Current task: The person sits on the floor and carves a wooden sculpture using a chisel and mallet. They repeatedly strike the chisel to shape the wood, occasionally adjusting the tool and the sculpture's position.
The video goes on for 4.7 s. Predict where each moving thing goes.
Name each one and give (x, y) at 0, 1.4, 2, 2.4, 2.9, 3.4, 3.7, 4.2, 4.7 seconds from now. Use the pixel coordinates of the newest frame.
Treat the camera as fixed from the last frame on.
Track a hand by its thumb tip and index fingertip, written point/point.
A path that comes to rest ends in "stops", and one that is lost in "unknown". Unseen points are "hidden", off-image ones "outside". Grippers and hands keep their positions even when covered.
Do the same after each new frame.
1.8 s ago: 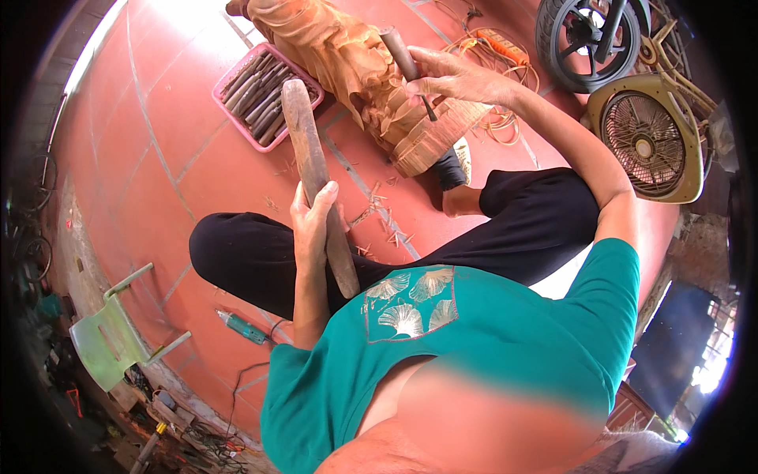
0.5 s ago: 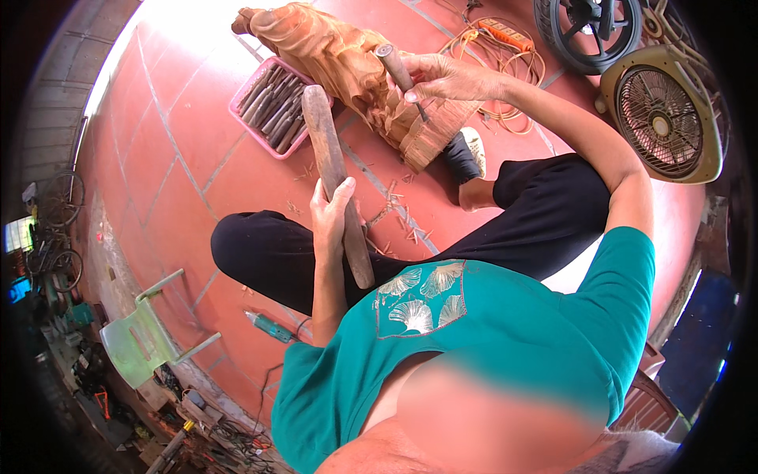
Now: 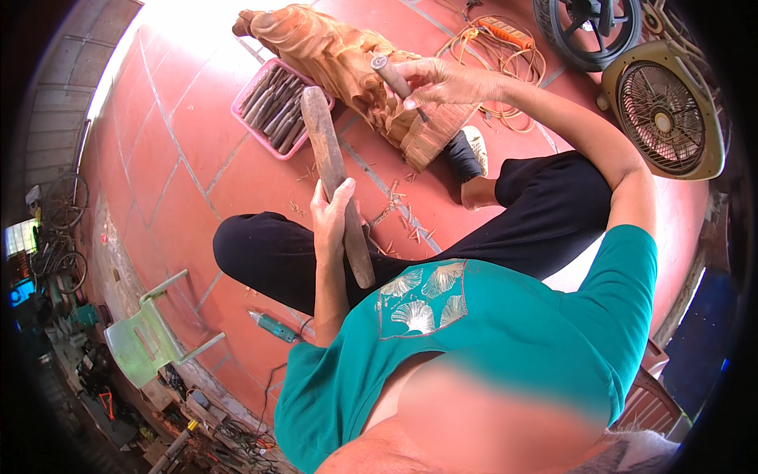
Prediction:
long wooden mallet club: (336, 187) (338, 141) (328, 94) (284, 90) (339, 115) (287, 84) (266, 81) (351, 111) (350, 113)
dark wooden-handled chisel: (400, 87) (396, 101) (398, 93) (399, 91) (413, 68) (408, 80) (409, 81) (406, 88) (412, 77)
left hand: (349, 177)/(347, 182) (355, 162)/(334, 136) (356, 140)/(330, 108) (326, 127)/(303, 99) (356, 140)/(339, 111) (316, 117)/(302, 78) (298, 116)/(283, 73) (369, 140)/(342, 109) (371, 140)/(342, 111)
right hand: (405, 107)/(385, 98) (399, 125)/(400, 111) (407, 112)/(391, 101) (404, 113)/(409, 98) (410, 86)/(402, 76) (407, 102)/(399, 89) (409, 103)/(402, 91) (408, 107)/(397, 98) (413, 95)/(400, 83)

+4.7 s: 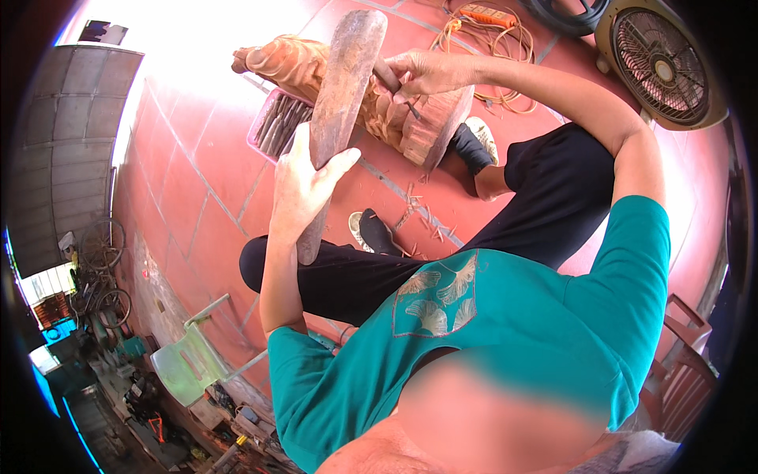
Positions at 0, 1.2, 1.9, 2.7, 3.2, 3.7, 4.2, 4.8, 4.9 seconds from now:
long wooden mallet club: (333, 130) (303, 118) (276, 114) (339, 128) (339, 126) (326, 118) (313, 125) (331, 115) (325, 118)
dark wooden-handled chisel: (392, 83) (389, 86) (388, 85) (390, 93) (391, 91) (397, 75) (410, 39) (389, 48) (382, 54)
left hand: (356, 151)/(327, 129) (334, 148)/(309, 117) (314, 148)/(287, 124) (359, 152)/(323, 131) (356, 146)/(326, 126) (350, 138)/(325, 117) (330, 130)/(325, 125) (363, 139)/(352, 109) (356, 134)/(345, 108)
right hand: (397, 99)/(383, 91) (396, 100)/(392, 92) (396, 109)/(393, 95) (397, 112)/(402, 96) (393, 109)/(394, 96) (399, 93)/(386, 79) (410, 23)/(389, 22) (386, 28)/(368, 25) (379, 34)/(364, 29)

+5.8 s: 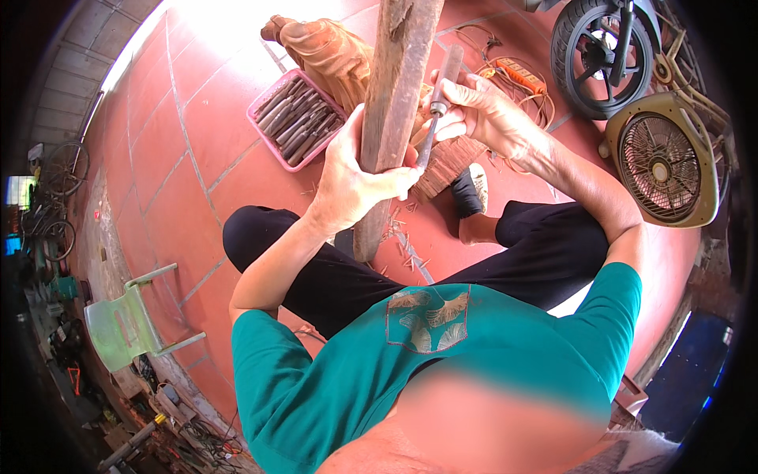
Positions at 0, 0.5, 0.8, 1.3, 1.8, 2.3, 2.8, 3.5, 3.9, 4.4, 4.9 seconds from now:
long wooden mallet club: (390, 118) (363, 117) (334, 118) (345, 121) (352, 123) (397, 140) (355, 130) (202, 161) (196, 163) (200, 147) (204, 147)
dark wooden-handled chisel: (439, 104) (454, 89) (462, 94) (449, 104) (445, 111) (449, 122) (449, 104) (312, 153) (310, 161) (310, 159) (305, 163)
left hand: (418, 171)/(402, 118) (396, 154)/(376, 114) (365, 135)/(350, 104) (376, 144)/(357, 112) (379, 142)/(364, 112) (404, 171)/(389, 124) (379, 144)/(357, 116) (172, 119)/(184, 117) (173, 126)/(187, 118) (185, 115)/(202, 109) (190, 115)/(204, 108)
right hand: (448, 82)/(429, 88) (449, 80)/(442, 62) (454, 107)/(443, 83) (443, 121)/(437, 105) (438, 129)/(424, 98) (444, 135)/(448, 123) (448, 115)/(444, 102) (326, 152)/(310, 149) (314, 161)/(308, 160) (311, 159)/(310, 152) (312, 151)/(311, 149)

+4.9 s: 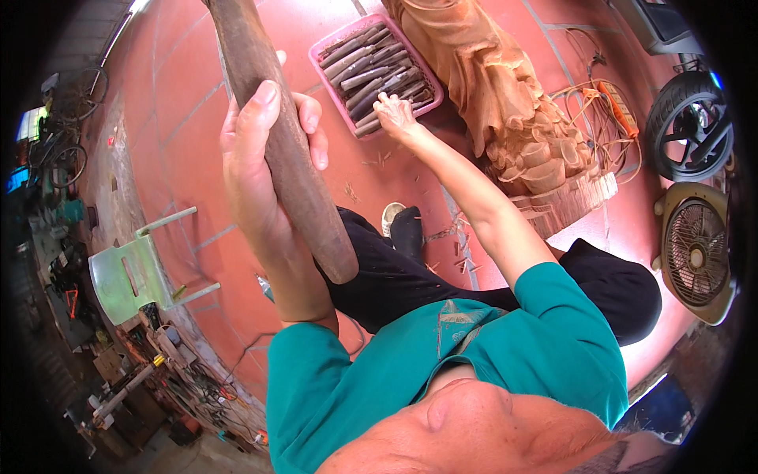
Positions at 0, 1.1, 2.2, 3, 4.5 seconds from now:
long wooden mallet club: (281, 136) (288, 131) (379, 119) (397, 117) (453, 121)
light wooden-handled chisel: hidden (370, 110) (633, 188) (636, 180) (608, 149)
left hand: (262, 80)/(282, 62) (271, 76)/(293, 58) (402, 80)/(400, 79) (420, 88)/(416, 87) (482, 117)/(466, 102)
right hand: (381, 113)/(380, 109) (367, 113)/(366, 105) (665, 180)/(632, 137) (651, 167)/(638, 145) (592, 163)/(607, 148)

